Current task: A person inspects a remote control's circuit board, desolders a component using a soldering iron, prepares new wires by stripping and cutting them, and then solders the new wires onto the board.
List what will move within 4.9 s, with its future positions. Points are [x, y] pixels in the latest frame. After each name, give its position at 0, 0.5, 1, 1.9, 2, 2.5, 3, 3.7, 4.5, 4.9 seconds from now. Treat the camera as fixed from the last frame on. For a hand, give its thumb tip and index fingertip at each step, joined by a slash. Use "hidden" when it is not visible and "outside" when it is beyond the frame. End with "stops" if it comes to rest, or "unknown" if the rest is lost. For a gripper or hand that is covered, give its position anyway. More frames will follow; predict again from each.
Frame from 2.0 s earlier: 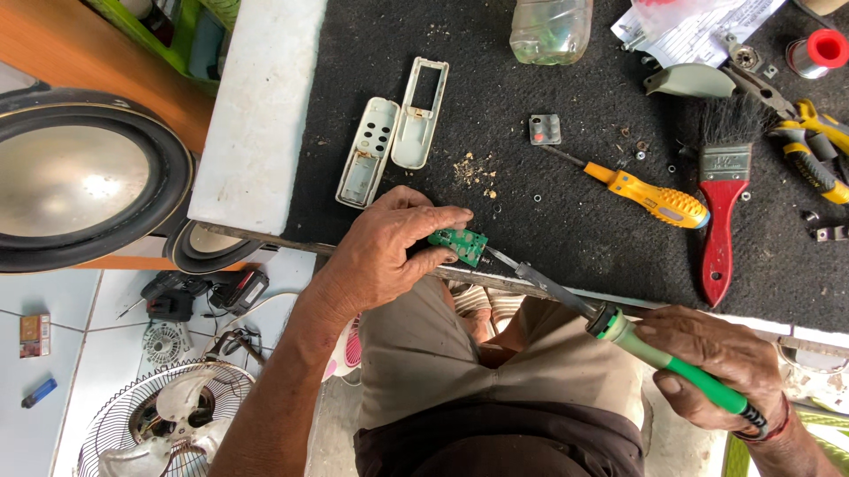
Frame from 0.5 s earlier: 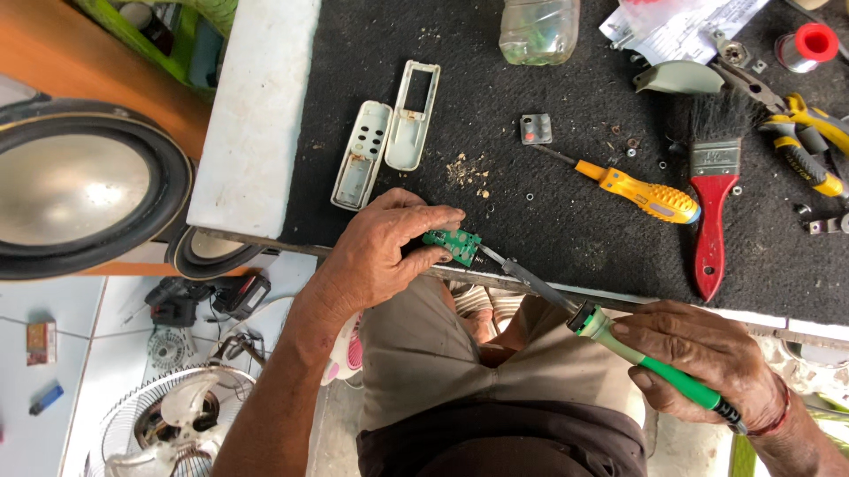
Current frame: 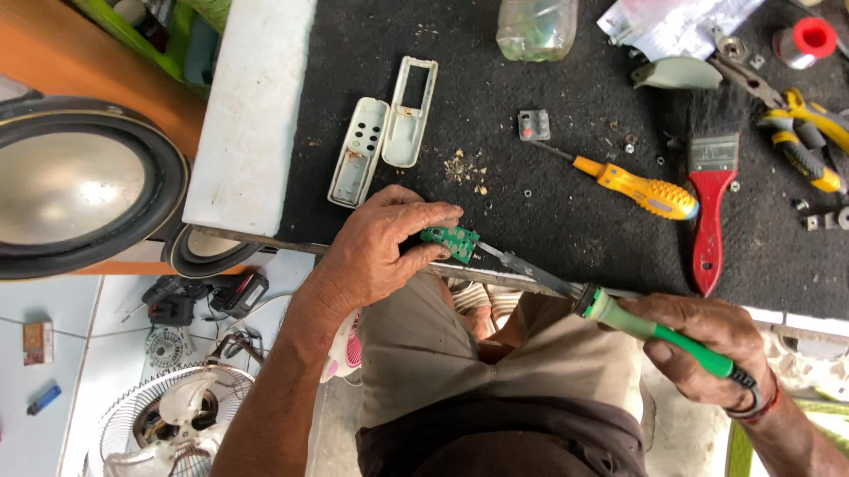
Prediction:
small green and tan circuit board: [451, 241] [453, 244] [452, 242] [454, 244] [453, 245] [454, 245] [417, 235] [368, 213] [487, 239] [483, 247]
green-handled soldering iron: [596, 305] [602, 305] [597, 304] [603, 308] [602, 308] [601, 306] outside outside [684, 358] [630, 334]
left hand: [444, 253]/[459, 212] [445, 255]/[460, 212] [446, 255]/[460, 212] [446, 255]/[461, 213] [446, 255]/[460, 214] [445, 254]/[462, 212] [407, 243]/[412, 200] [351, 237]/[361, 181] [476, 252]/[499, 192] [472, 257]/[496, 216]
right hand: [654, 348]/[635, 314] [657, 344]/[632, 309] [656, 346]/[632, 313] [662, 348]/[637, 314] [660, 346]/[638, 314] [663, 346]/[643, 313] outside outside [749, 440]/[735, 381] [692, 390]/[675, 349]

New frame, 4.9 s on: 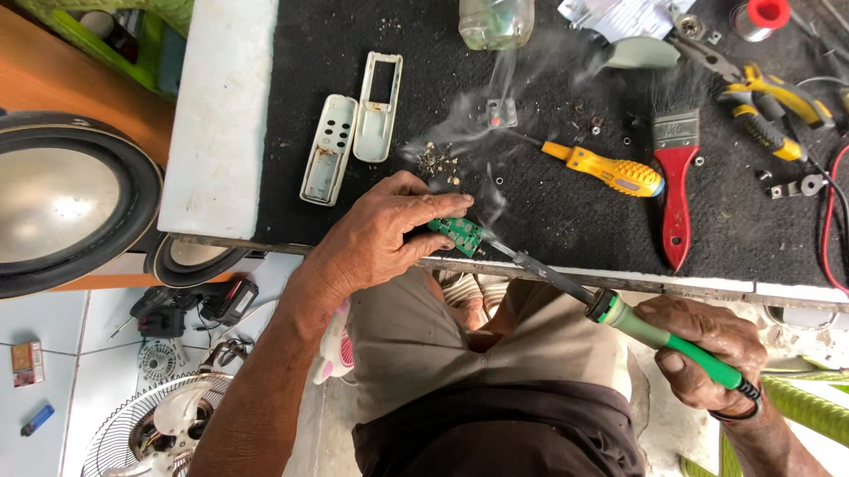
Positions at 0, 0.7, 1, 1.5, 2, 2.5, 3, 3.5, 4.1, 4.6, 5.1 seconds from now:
green-handled soldering iron: [609, 309] [603, 308] [600, 312] [596, 312] [594, 313] stops
right hand: [670, 357]/[652, 320] [661, 354]/[642, 317] [657, 361]/[639, 324] [648, 355]/[633, 324] [645, 357]/[630, 327] [647, 361]/[627, 326] [650, 371]/[630, 328] stops

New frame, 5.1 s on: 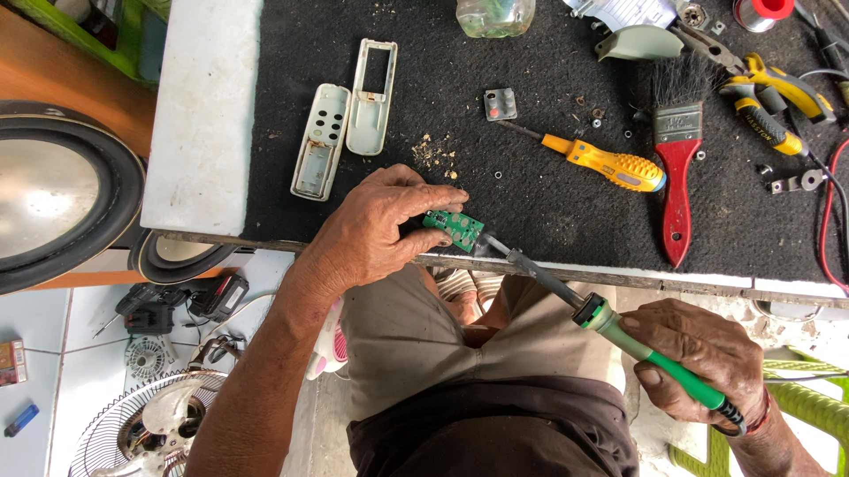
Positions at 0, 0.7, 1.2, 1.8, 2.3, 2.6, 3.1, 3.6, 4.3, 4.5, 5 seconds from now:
small green and tan circuit board: [455, 228] [453, 226] [451, 231] [449, 221] [433, 197] [425, 207] [434, 214] [440, 223] [434, 215] [440, 237] [454, 263]
green-handled soldering iron: [596, 315] [592, 314] [590, 318] [629, 320] [652, 328] [611, 325] [591, 313] [584, 315] [642, 325] [642, 353] [621, 368]
left hand: [446, 237]/[465, 196] [447, 239]/[462, 195] [447, 243]/[463, 206] [444, 230]/[450, 195] [422, 201]/[436, 180] [427, 221]/[425, 181] [434, 223]/[438, 202] [439, 230]/[446, 206] [433, 225]/[439, 198] [430, 233]/[447, 211] [440, 252]/[462, 242]
right hand: [645, 370]/[630, 329] [642, 371]/[630, 328] [641, 378]/[624, 340] [674, 389]/[669, 344] [692, 385]/[691, 333] [656, 386]/[649, 337] [637, 375]/[628, 326] [630, 376]/[620, 329] [686, 400]/[684, 344] [700, 427]/[688, 365] [675, 445]/[665, 387]

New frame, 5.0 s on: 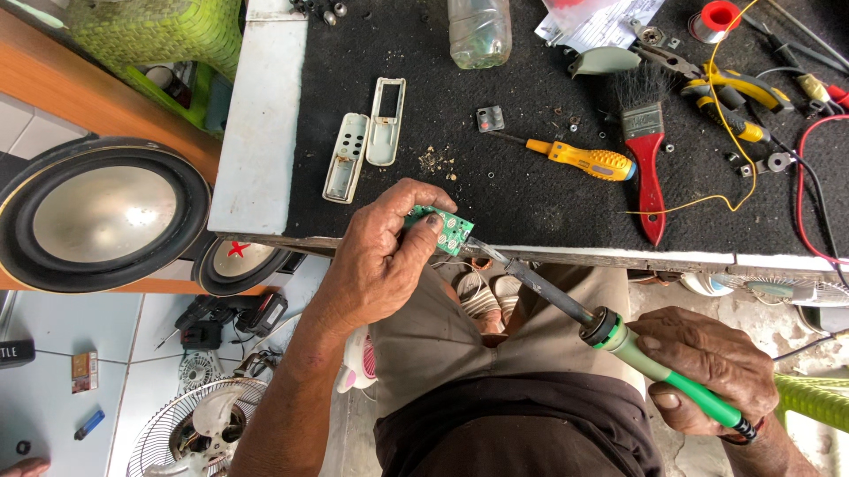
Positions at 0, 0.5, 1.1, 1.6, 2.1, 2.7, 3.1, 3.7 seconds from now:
small green and tan circuit board: [444, 229] [449, 229] [443, 227] [416, 198] [434, 221] [422, 220] [426, 220] [438, 227]
green-handled soldering iron: [606, 331] [598, 320] [625, 299] [641, 291] [633, 293] [636, 312] [603, 336] [630, 323]
left hand: [432, 219]/[451, 214] [438, 219]/[456, 216] [431, 221]/[450, 214] [431, 210]/[427, 194] [432, 219]/[428, 210] [425, 242]/[410, 236] [428, 239]/[414, 229] [440, 248]/[421, 238]
right hand: [658, 396]/[646, 345] [653, 391]/[640, 341] [683, 377]/[676, 326] [693, 363]/[692, 319] [679, 365]/[678, 318] [687, 376]/[687, 327] [654, 402]/[647, 352] [656, 397]/[653, 349]

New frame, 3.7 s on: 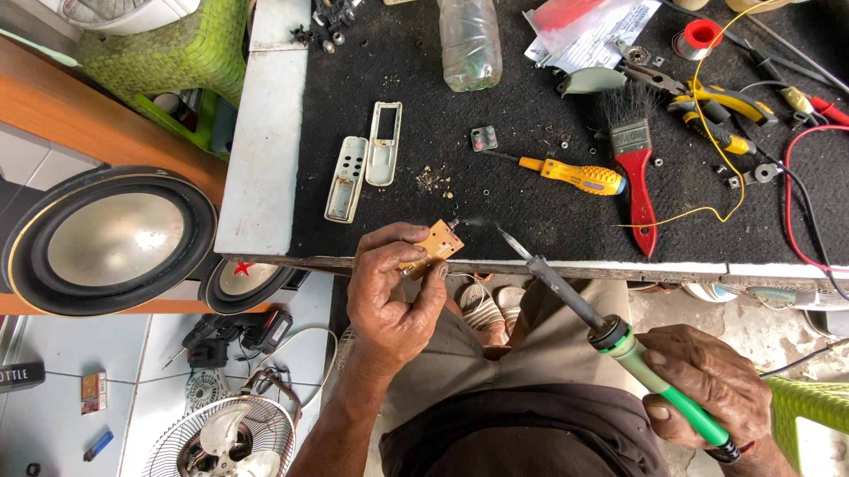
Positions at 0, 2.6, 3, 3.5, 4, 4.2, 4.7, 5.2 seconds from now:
small green and tan circuit board: [435, 246] [411, 218] [435, 224] stops
green-handled soldering iron: [614, 338] hidden outside outside hidden hidden hidden hidden
thin yellow wire: [711, 138] [711, 138] [733, 98] [822, 121] [763, 150] [673, 206] [621, 198] [627, 179]
left hand: [438, 265]/[419, 256] [419, 228]/[406, 200] [440, 234]/[434, 207] [573, 274]/[578, 257] [567, 334]/[551, 329] [539, 343]/[530, 333] [466, 292]/[470, 282] [443, 233]/[428, 219]

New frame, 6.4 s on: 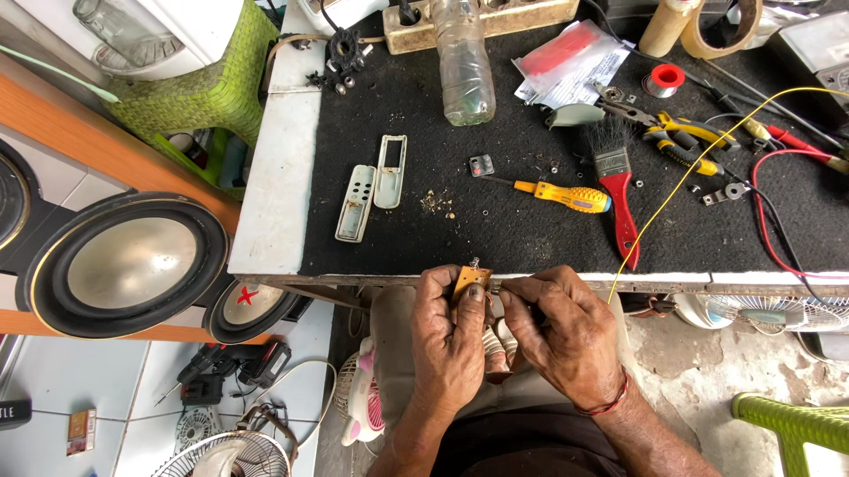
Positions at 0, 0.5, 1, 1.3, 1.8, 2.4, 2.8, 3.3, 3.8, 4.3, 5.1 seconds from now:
small green and tan circuit board: [470, 282] [473, 286] [474, 289] [476, 298] [489, 311] [496, 309] [496, 317] [488, 320] [467, 324] [470, 316] [453, 248]
thin yellow wire: [695, 164] [693, 164] [692, 167] [689, 170] [697, 174] [694, 185] [689, 187] [689, 186] [688, 183] [697, 192] [697, 193]
left hand: [472, 289]/[471, 280] [477, 291]/[477, 287] [479, 295]/[480, 291] [487, 303]/[485, 290] [503, 328]/[492, 300] [493, 308]/[497, 294] [490, 311]/[498, 305] [493, 315]/[497, 310] [488, 312]/[480, 299] [469, 329]/[452, 268] [444, 243]/[452, 223]
right hand: [507, 298]/[509, 283] [507, 298]/[508, 285] [508, 300]/[510, 286] [513, 299]/[512, 291] [514, 300]/[508, 293] [510, 299]/[501, 296] [513, 307]/[502, 302] [517, 311]/[504, 304] [517, 315]/[504, 299] [517, 306]/[509, 299] [506, 304]/[509, 287]

